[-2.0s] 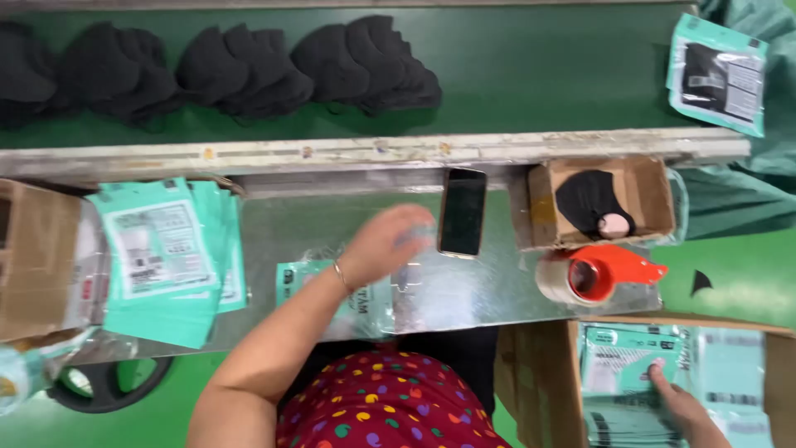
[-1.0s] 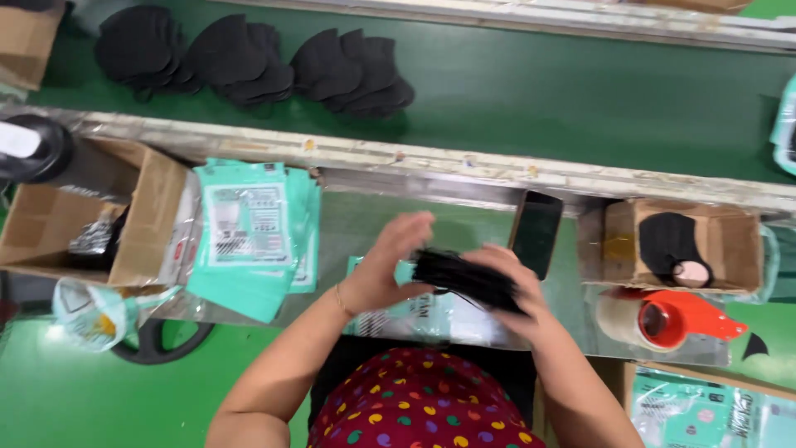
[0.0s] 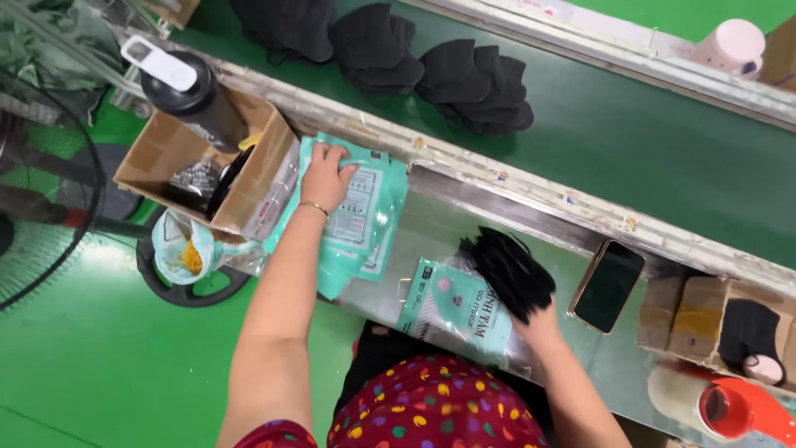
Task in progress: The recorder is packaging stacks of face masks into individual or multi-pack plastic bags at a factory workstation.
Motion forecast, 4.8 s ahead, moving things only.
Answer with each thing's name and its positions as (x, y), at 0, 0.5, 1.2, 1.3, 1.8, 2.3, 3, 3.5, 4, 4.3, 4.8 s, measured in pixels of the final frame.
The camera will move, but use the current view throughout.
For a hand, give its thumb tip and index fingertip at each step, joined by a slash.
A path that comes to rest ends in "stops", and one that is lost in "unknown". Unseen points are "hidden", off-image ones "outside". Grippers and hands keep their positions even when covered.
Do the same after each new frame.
stack of black face masks: (512, 271) (532, 260) (514, 267) (486, 300) (492, 299) (497, 300) (505, 298) (518, 282) outside stops
stack of black face masks: (475, 85) (475, 85) (475, 85) (475, 85) (475, 85) (475, 85) (475, 85) (475, 85) (572, 115) (601, 291) (516, 280)
teal plastic mask bag: (345, 214) (437, 238) (478, 287) (467, 287) (489, 296) (494, 299) (502, 298) (525, 285) (794, 206) stops
left hand: (353, 164)/(346, 152) (449, 273)/(457, 271) (485, 235)/(482, 235) (508, 257)/(503, 257) (514, 280)/(509, 266) (519, 279)/(513, 273) (517, 274)/(515, 271) (538, 254)/(534, 250) (573, 140)/(583, 120) (562, 302)/(603, 288) (485, 262)/(493, 220)
right hand: (499, 293)/(496, 271) (505, 276)/(513, 263) (503, 296)/(499, 273) (480, 311)/(480, 283) (512, 301)/(510, 289) (512, 286)/(515, 278) (512, 281)/(515, 275) (545, 300)/(553, 301) (594, 302)/(601, 284) (582, 291)/(606, 270) (501, 298)/(534, 268)

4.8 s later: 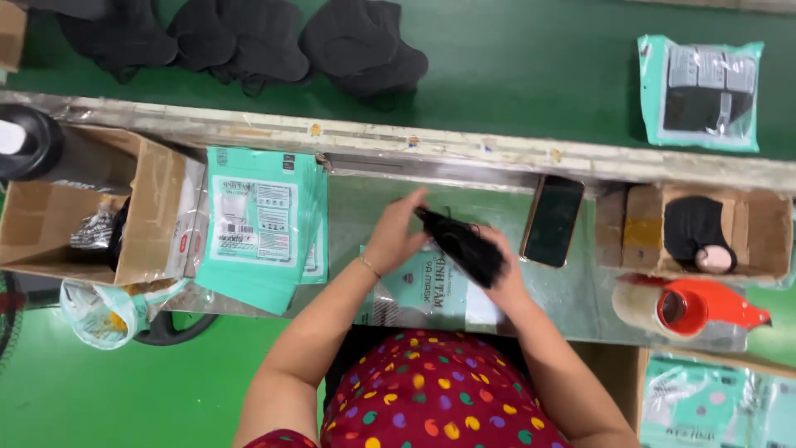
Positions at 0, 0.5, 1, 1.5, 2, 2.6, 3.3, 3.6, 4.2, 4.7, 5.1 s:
stack of black face masks: (463, 246) (477, 241) (485, 228) (464, 241) (430, 268) (447, 266) (680, 107) stops
stack of black face masks: (364, 47) (364, 47) (364, 47) (364, 47) (364, 47) (364, 47) (557, 225) (466, 237) (477, 245) (470, 246) (458, 269)
teal plastic mask bag: (255, 227) (255, 223) (387, 211) (418, 265) (434, 263) (456, 267) (679, 92) stops
left hand: (432, 236)/(428, 192) (287, 174)/(270, 165) (409, 259)/(417, 255) (415, 221)/(410, 220) (439, 223)/(433, 220) (469, 230)/(464, 226) (501, 221)/(534, 200) (452, 283)/(447, 205) (312, 176)/(315, 167) (278, 173)/(265, 157) (287, 180)/(277, 164)
right hand: (456, 267)/(478, 229) (476, 270)/(468, 243) (461, 250)/(461, 244) (465, 259)/(462, 245) (464, 267)/(467, 253) (489, 258)/(492, 257) (536, 244)/(576, 213) (457, 269)/(506, 207) (480, 263)/(483, 233) (470, 253)/(475, 232) (466, 269)/(464, 243)

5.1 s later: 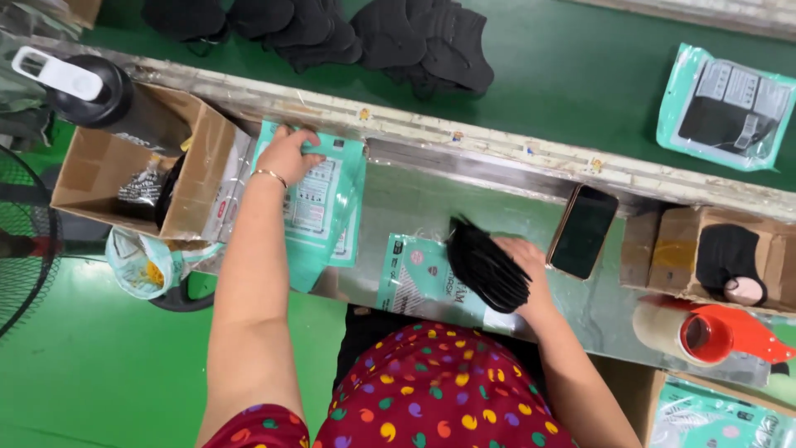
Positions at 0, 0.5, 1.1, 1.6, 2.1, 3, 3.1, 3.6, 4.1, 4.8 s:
stack of black face masks: (488, 265) (504, 245) (498, 240) (466, 281) (469, 275) outside stops
stack of black face masks: (420, 44) (420, 44) (420, 44) (420, 44) (420, 44) (422, 40) (478, 97) (491, 233) (490, 233) (485, 241)
teal plastic mask bag: (298, 199) (344, 188) (458, 251) (453, 271) (476, 270) outside stops
left hand: (321, 161)/(313, 144) (359, 183)/(362, 179) (447, 225)/(444, 206) (477, 244)/(479, 240) (473, 247)/(471, 242) (428, 68)/(439, 41) (470, 123)/(493, 114) (469, 267)/(471, 191) (456, 238)/(474, 209) (461, 251)/(466, 217)
right hand: (490, 268)/(492, 242) (481, 279)/(482, 271) (462, 270)/(464, 245) (449, 287)/(448, 277) (473, 252)/(473, 247) (527, 257)/(538, 236) (536, 244)/(578, 210) (482, 271)/(525, 218) (538, 246)/(535, 231) (515, 252)/(522, 222)

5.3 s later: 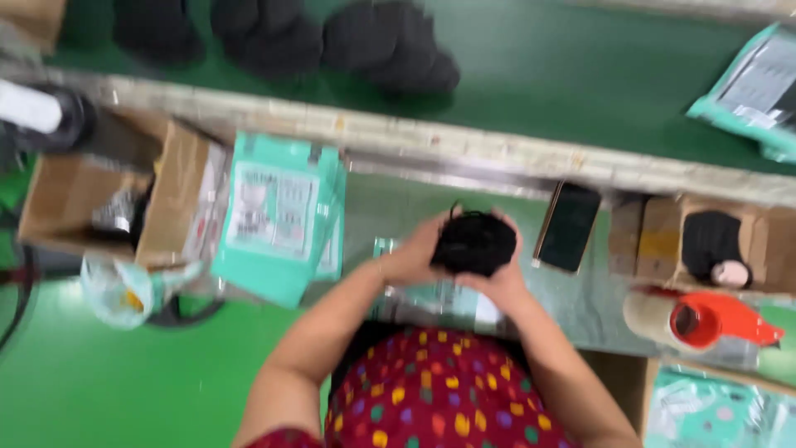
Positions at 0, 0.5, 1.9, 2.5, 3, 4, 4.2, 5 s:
stack of black face masks: (474, 244) (481, 236) (436, 271) (432, 282) (499, 199) (712, 106) (712, 106) hidden
stack of black face masks: (389, 47) (389, 47) (389, 47) (389, 47) (389, 47) (389, 47) (394, 18) (469, 234)
teal plastic mask bag: (274, 218) (260, 213) (419, 275) (443, 282) (519, 208) (765, 82) stops
left hand: (447, 255)/(452, 197) (302, 163)/(291, 149) (456, 235)/(453, 232) (457, 250)/(453, 242) (437, 219)/(439, 206) (448, 78)/(425, 6) (407, 48)/(409, 23) (438, 240)/(440, 185)
right hand: (453, 276)/(470, 228) (478, 256)/(478, 231) (443, 278)/(445, 267) (459, 252)/(458, 247) (556, 220)/(548, 224) (454, 266)/(456, 258) (462, 258)/(464, 247) (455, 267)/(459, 235)

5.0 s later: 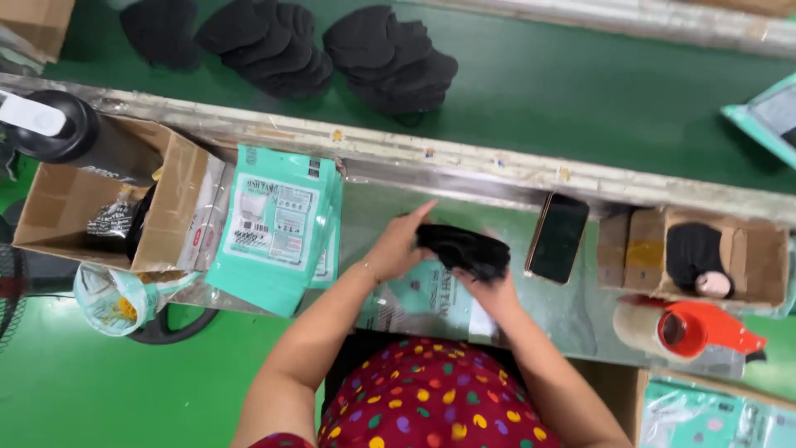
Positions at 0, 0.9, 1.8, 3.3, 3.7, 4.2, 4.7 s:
stack of black face masks: (464, 250) (474, 253) (442, 261) (479, 240) outside stops
teal plastic mask bag: (272, 228) (302, 217) (409, 279) (492, 239) outside stops
teal plastic mask bag: hidden (330, 210) (434, 207) (434, 207) (433, 232) (270, 224) (247, 220)
stack of teal plastic bags: (277, 230) (277, 230) (277, 230) (277, 230) (277, 230) (277, 230) (253, 221)
left hand: (433, 256)/(437, 202) (352, 218)/(353, 214) (422, 235)/(418, 237) (428, 212)/(428, 203) (418, 222)/(427, 216) (281, 227)/(250, 217) (316, 228)/(292, 185)
right hand: (451, 283)/(455, 251) (463, 284)/(462, 267) (446, 287)/(448, 287) (537, 254)/(535, 250) (540, 244)/(530, 239) (474, 242)/(467, 237) (462, 261)/(457, 255)

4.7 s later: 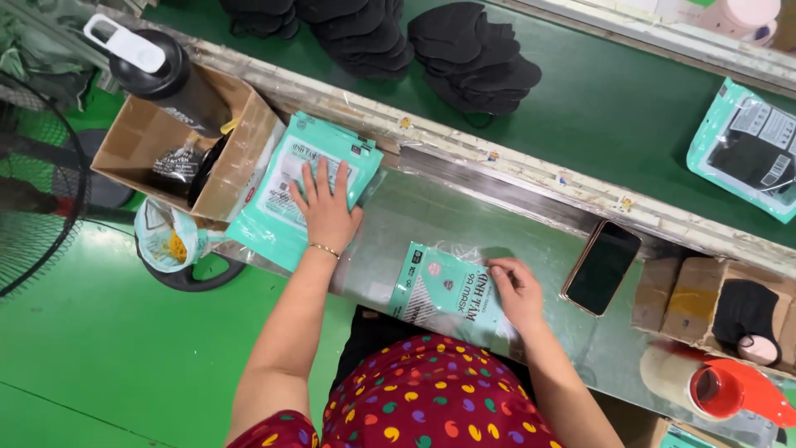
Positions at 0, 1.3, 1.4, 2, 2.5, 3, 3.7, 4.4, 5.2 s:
stack of black face masks: (473, 59) (473, 59) (473, 59) (473, 59) (473, 59) (595, 262) (505, 258) (527, 269) (545, 258)
teal plastic mask bag: (305, 189) (352, 209) (357, 207) (351, 205) (358, 205) (358, 205) (358, 205) (357, 202) (458, 228)
stack of teal plastic bags: (307, 192) (352, 214) (357, 211) (347, 209) (355, 208) stops
black smartphone: (601, 266) (601, 266) (601, 266) (613, 259) (658, 282) stops
left hand: (356, 211)/(343, 164) (322, 186)/(310, 182) (326, 189)/(312, 173) (423, 205)/(410, 172) (593, 155)/(599, 93) (551, 269)/(608, 264) (484, 270)/(506, 220) (392, 190)/(392, 173) (472, 267)/(481, 265)
right hand: (496, 270)/(492, 263) (381, 254)/(401, 215) (378, 264)/(394, 224) (553, 269)/(581, 245) (533, 286)/(562, 260) (578, 275)/(638, 258) (491, 294)/(538, 242) (507, 279)/(505, 259) (523, 263)/(530, 248)

